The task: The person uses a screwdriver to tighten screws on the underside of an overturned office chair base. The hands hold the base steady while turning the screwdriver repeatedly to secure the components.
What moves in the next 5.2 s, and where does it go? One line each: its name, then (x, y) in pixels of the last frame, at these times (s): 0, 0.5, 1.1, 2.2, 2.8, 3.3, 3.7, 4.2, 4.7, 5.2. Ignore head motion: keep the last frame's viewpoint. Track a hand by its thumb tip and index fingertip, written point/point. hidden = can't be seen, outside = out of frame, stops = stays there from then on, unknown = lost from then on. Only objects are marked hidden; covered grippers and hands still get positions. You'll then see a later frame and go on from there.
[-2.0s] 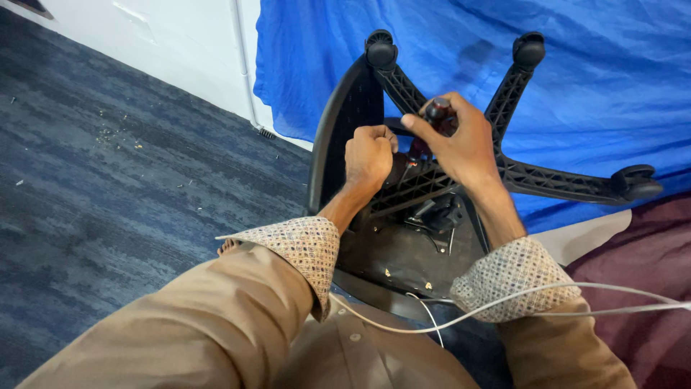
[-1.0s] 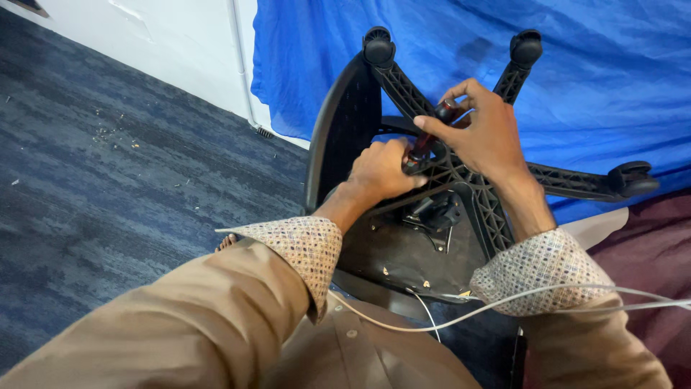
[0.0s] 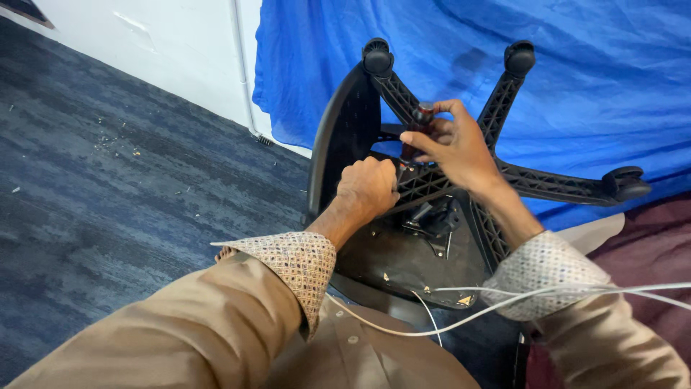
left hand: (397, 196)/(386, 180) (391, 192)/(384, 183) (419, 173)/(393, 164) (422, 166)/(408, 148) (421, 164)/(404, 152) (421, 161)/(404, 141) (422, 168)/(407, 151) (421, 168)/(406, 149) (428, 170)/(407, 145) (429, 170)/(410, 141)
right hand: (407, 136)/(422, 111) (410, 136)/(421, 116) (405, 132)/(422, 116) (406, 124)/(428, 118) (403, 133)/(422, 112) (408, 133)/(422, 111) (406, 134)/(435, 122) stops

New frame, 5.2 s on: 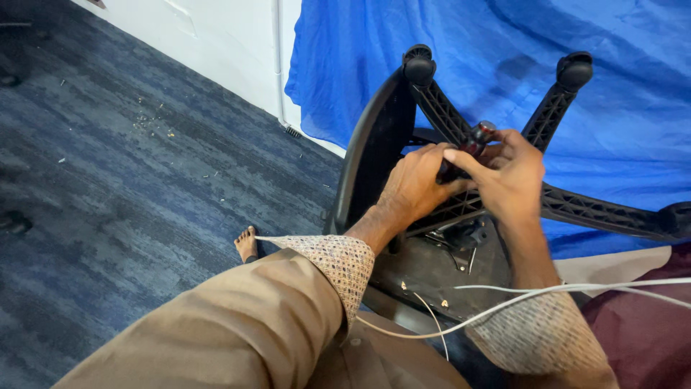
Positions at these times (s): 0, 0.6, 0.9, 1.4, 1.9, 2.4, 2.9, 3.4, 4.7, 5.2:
screwdriver with dark red and black handle: (468, 150) (466, 149) (477, 152) (478, 153) (478, 152) (478, 155) (476, 153) (477, 156) (484, 150) (474, 143)
right hand: (454, 153)/(478, 133) (451, 154)/(477, 145) (466, 152)/(480, 130) (467, 154)/(482, 136) (470, 151)/(479, 134) (471, 152)/(480, 138) (471, 152)/(481, 133) (471, 157)/(478, 142) (467, 148)/(485, 143) (461, 148)/(481, 136)

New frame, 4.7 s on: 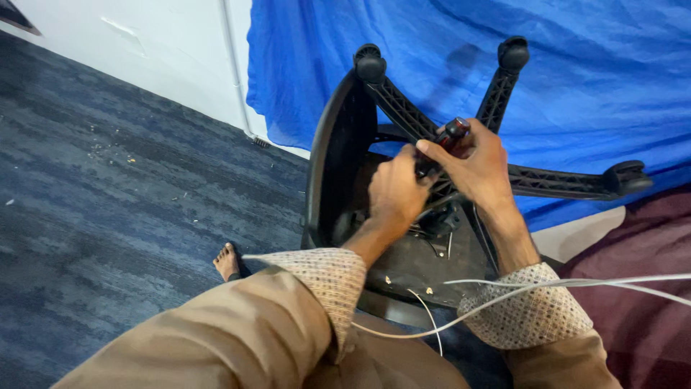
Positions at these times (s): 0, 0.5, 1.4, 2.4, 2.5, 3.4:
screwdriver with dark red and black handle: (442, 145) (432, 139) (435, 139) (436, 139) (430, 137) (427, 135)
left hand: (436, 176)/(415, 154) (433, 167)/(416, 149) (431, 167)/(414, 142) (429, 168)/(411, 141) (430, 172)/(415, 148) (427, 164)/(413, 140)
right hand: (426, 144)/(442, 138) (421, 145)/(438, 131) (427, 142)/(429, 120) (430, 138)/(432, 117) (418, 137)/(429, 124) (422, 138)/(428, 113)

